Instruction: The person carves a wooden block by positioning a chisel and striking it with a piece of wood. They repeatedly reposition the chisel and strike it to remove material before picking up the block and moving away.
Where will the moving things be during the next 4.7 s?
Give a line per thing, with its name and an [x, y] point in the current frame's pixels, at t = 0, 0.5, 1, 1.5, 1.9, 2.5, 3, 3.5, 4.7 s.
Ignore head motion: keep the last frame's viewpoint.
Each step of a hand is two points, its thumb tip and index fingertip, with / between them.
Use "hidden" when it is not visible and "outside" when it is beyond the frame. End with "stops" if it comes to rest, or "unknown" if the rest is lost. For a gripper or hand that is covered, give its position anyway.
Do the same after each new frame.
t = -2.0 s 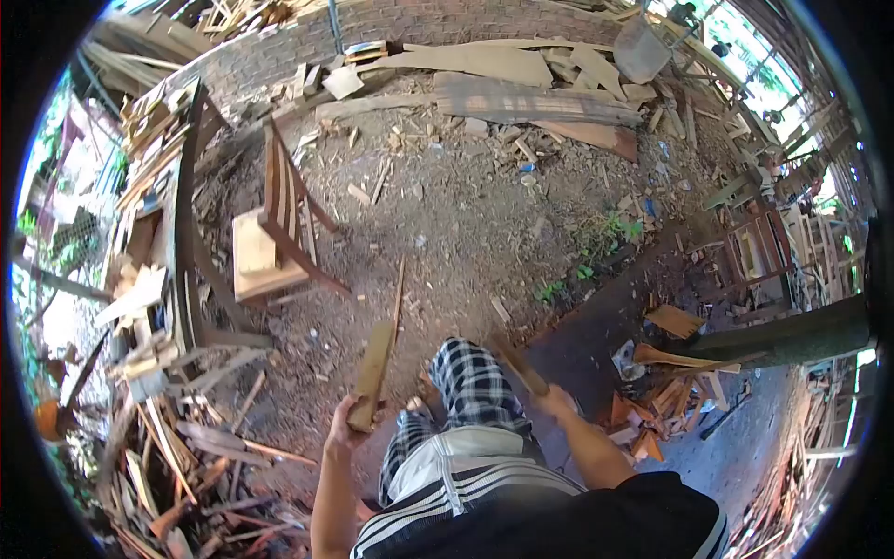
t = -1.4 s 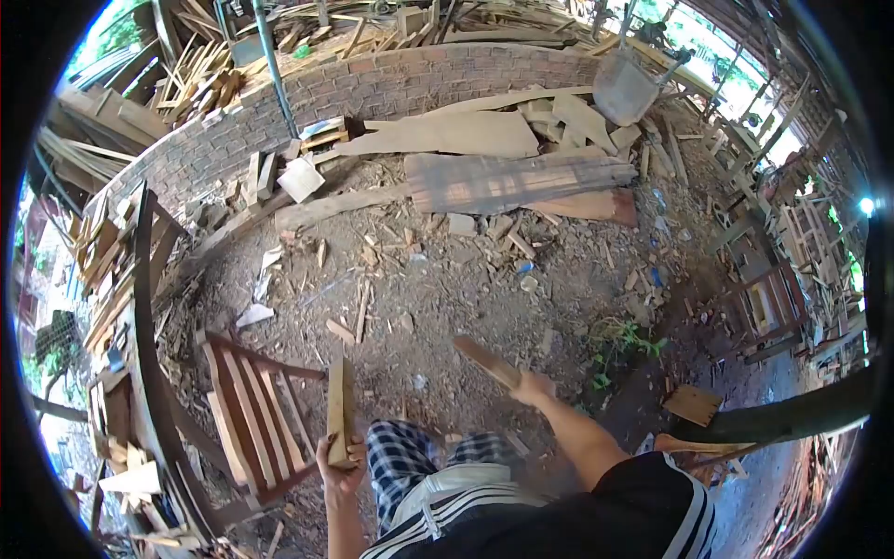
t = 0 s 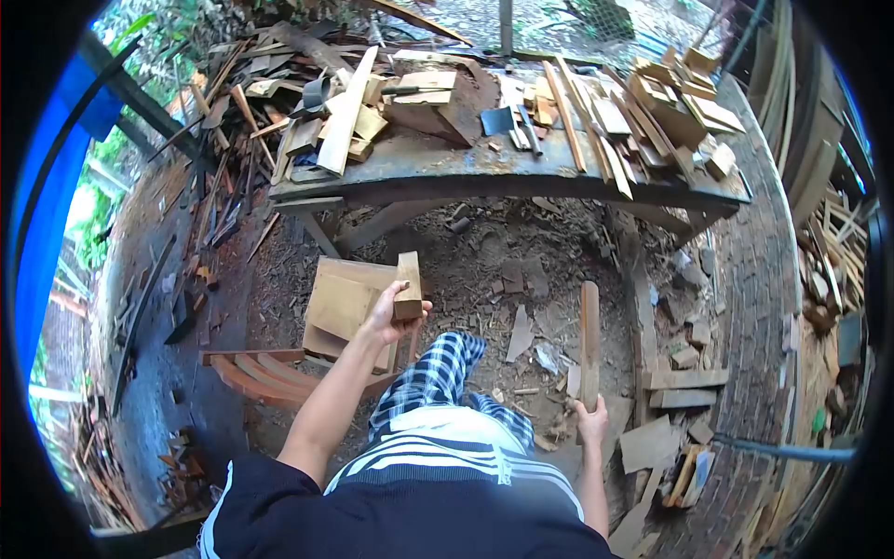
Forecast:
short wooden batten: [408, 285] [362, 86] [379, 43] [377, 28] stops
long brown wooden stick: [590, 345] [571, 193] [537, 131] [526, 86] [511, 68] [443, 44] [395, 2] [386, 29] [447, 74]
wooden-handled chisel: [413, 89] [413, 89] [413, 89] [402, 79] [408, 35] [407, 43] [408, 46] hidden [407, 46]
left hand: [403, 280]/[423, 296] [379, 144]/[378, 152] [383, 95]/[383, 104] [360, 84]/[366, 87] [381, 26]/[384, 36] [406, 34]/[398, 37] [418, 44]/[410, 42] [413, 50]/[411, 49] [409, 44]/[404, 47]
right hand: [577, 403]/[593, 395] [562, 249]/[583, 236] [536, 168]/[552, 160] [533, 109]/[544, 105] [518, 97]/[530, 91] [470, 69]/[477, 53] [431, 27]/[430, 3] [426, 43]/[417, 27] [462, 95]/[472, 83]

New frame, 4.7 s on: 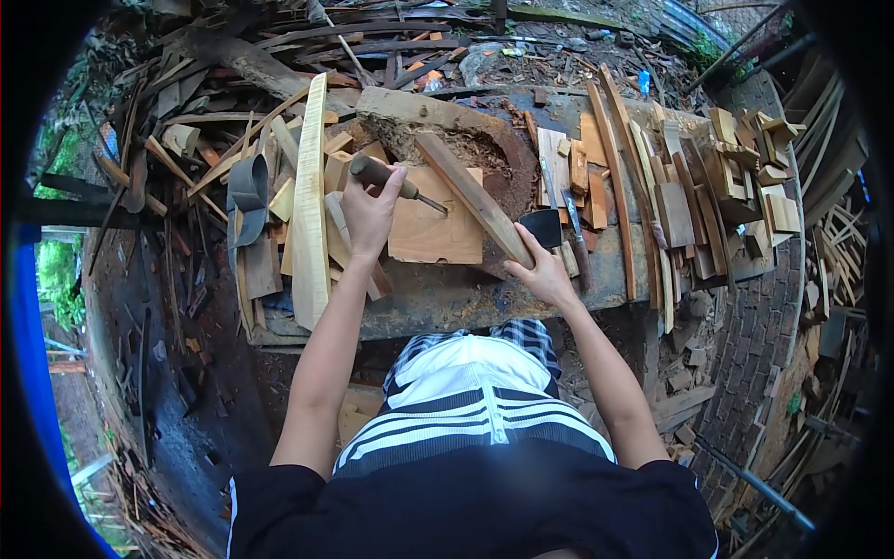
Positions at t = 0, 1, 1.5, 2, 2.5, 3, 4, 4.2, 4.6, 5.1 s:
long brown wooden stick: [475, 200] [358, 137] [345, 206] [381, 214] [416, 197] [546, 154] [584, 207] [583, 209] [577, 206] [597, 201]
wooden-handled chisel: [401, 186] hidden hidden hidden hidden [389, 227] [421, 166] [441, 157] [490, 145] [512, 173]
left hand: [402, 170]/[391, 171] [429, 189]/[413, 186] [420, 188]/[406, 192] [421, 190]/[407, 195] [425, 197]/[414, 194] [374, 217]/[373, 225] [426, 154]/[421, 137] [459, 138]/[454, 143] [520, 141]/[507, 144] [539, 154]/[530, 157]
right hand: [508, 266]/[520, 221] [483, 247]/[497, 157] [463, 280]/[435, 204] [498, 282]/[464, 215] [531, 280]/[508, 211] [542, 224]/[544, 192] [570, 253]/[576, 250] [571, 254]/[575, 252] [568, 258]/[574, 246] [579, 255]/[583, 257]

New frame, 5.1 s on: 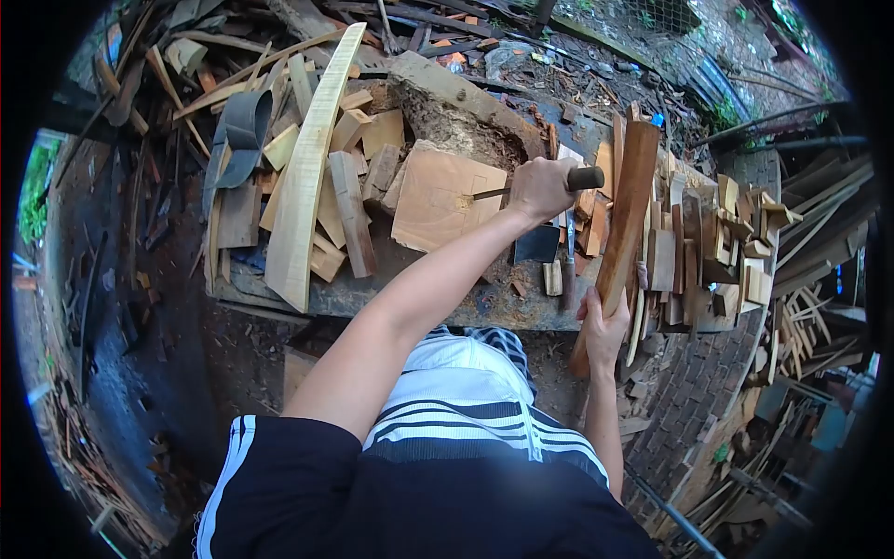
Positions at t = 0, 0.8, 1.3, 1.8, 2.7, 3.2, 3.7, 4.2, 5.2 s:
long brown wooden stick: [622, 242] [727, 214] [583, 235] [626, 184] [670, 209] [598, 209] [574, 209] [550, 214] [534, 232]
wooden-handled chisel: [538, 186] [533, 181] [525, 173] [531, 186] [524, 189] [411, 145] [414, 155] [408, 184] [464, 257]
left hand: [580, 180]/[569, 180] [576, 172]/[569, 169] [565, 158]/[560, 159] [574, 181]/[568, 177] [567, 184]/[559, 180] [415, 97]/[415, 118] [414, 131]/[398, 130] [426, 165]/[418, 165] [501, 297]/[488, 282]
right hand: [592, 287]/[593, 289] [673, 251]/[698, 246] [582, 269]/[594, 239] [620, 248]/[651, 199] [615, 265]/[653, 213] [589, 278]/[619, 225] [579, 292]/[603, 244] [571, 302]/[587, 246] [539, 320]/[563, 268]

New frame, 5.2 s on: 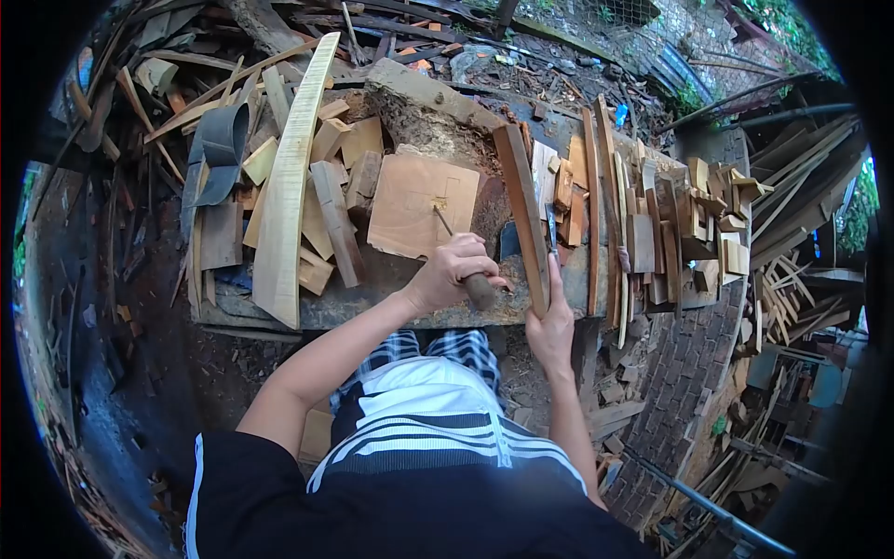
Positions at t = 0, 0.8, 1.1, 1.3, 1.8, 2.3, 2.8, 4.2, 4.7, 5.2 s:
long brown wooden stick: [525, 224] [465, 238] [495, 227] [461, 245] [540, 265] [538, 282] [522, 287] [418, 166] [482, 198] [521, 245]
wooden-handled chisel: [462, 253] [435, 243] [440, 246] [438, 258] [422, 266] [401, 168] [425, 156] [391, 193] [370, 188] [414, 148]
left hand: [503, 288]/[488, 275] [482, 249]/[463, 247] [472, 242]/[451, 242] [467, 246]/[449, 249] [448, 274]/[438, 270] [414, 160]/[398, 138] [435, 140]/[429, 124] [418, 186]/[410, 163] [357, 168]/[346, 171] [420, 125]/[409, 115]
right hand: [538, 308]/[557, 255] [501, 346]/[517, 293] [509, 343]/[527, 293] [503, 349]/[509, 293] [517, 361]/[557, 315] [519, 368]/[560, 330] [516, 372]/[549, 332] [502, 237]/[476, 176] [505, 282]/[516, 223] [519, 324]/[545, 278]

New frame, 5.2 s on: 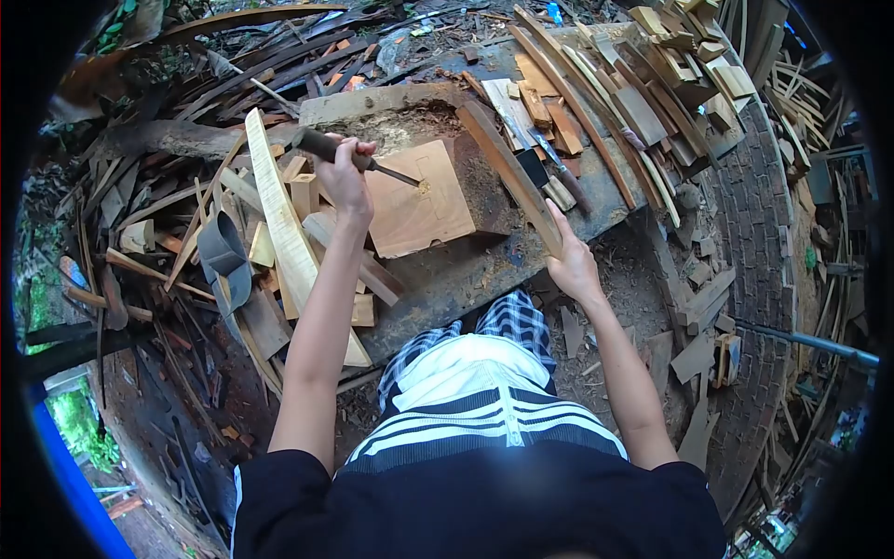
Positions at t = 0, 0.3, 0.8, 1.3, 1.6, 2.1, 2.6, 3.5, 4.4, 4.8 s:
long brown wooden stick: [513, 182] [514, 187] [513, 187] [515, 181] [516, 174] [471, 83] [560, 70] [548, 108] [539, 146] [529, 93]
wooden-handled chisel: [359, 159] [384, 138] [429, 107] [440, 110] [440, 107] [456, 118] [464, 108] [436, 90] [413, 96] [425, 87]
square wooden block: [418, 198] [418, 198] [418, 198] [418, 198] [418, 198] [418, 198] [418, 198] [441, 172] [451, 156] [451, 156]
left hand: [350, 139]/[337, 137] [388, 109]/[381, 113] [455, 82]/[448, 102] [473, 86]/[459, 99] [475, 87]/[460, 98] [483, 105]/[478, 113] [485, 105]/[477, 109] [453, 60]/[445, 73] [424, 54]/[421, 73] [445, 55]/[436, 69]
right hand: [555, 256]/[553, 199] [558, 259]/[554, 204] [557, 259]/[553, 202] [558, 253]/[556, 197] [558, 249]/[554, 192] [556, 153]/[528, 95] [558, 121]/[557, 65] [566, 181]/[574, 121] [561, 220]/[569, 163] [556, 171]/[558, 109]

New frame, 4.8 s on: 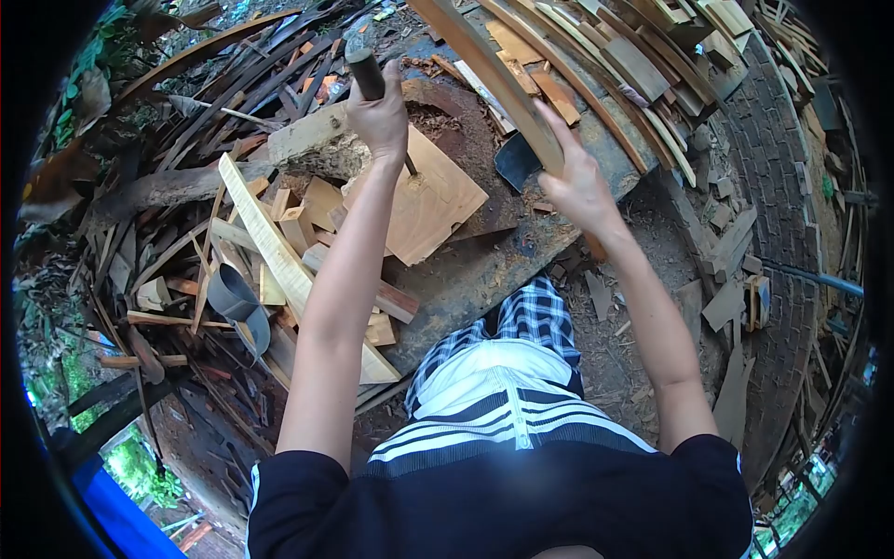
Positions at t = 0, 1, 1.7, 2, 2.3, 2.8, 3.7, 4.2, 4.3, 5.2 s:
long brown wooden stick: [503, 87] [405, 9] [495, 80] [476, 158] [465, 183] [507, 167] [639, 124] [542, 129] [584, 135] [589, 181]
wooden-handled chisel: [381, 105] [391, 106] [381, 114] [339, 148] [331, 183] [416, 113] [485, 155] [474, 156] [477, 152] [348, 163]
left hand: [393, 62]/[389, 79] [403, 68]/[397, 79] [388, 72]/[383, 86] [313, 111]/[318, 128] [286, 153]/[300, 165] [450, 87]/[435, 90] [526, 153]/[516, 136] [515, 145]/[504, 130] [509, 149]/[498, 137] [324, 141]/[308, 141]
right hand: [551, 175]/[541, 100] [498, 54]/[458, 1] [528, 140]/[515, 69] [541, 232]/[520, 171] [528, 247]/[506, 191] [554, 245]/[546, 183] [602, 229]/[618, 163] [590, 231]/[595, 164] [587, 233]/[615, 163] [598, 261]/[614, 199]

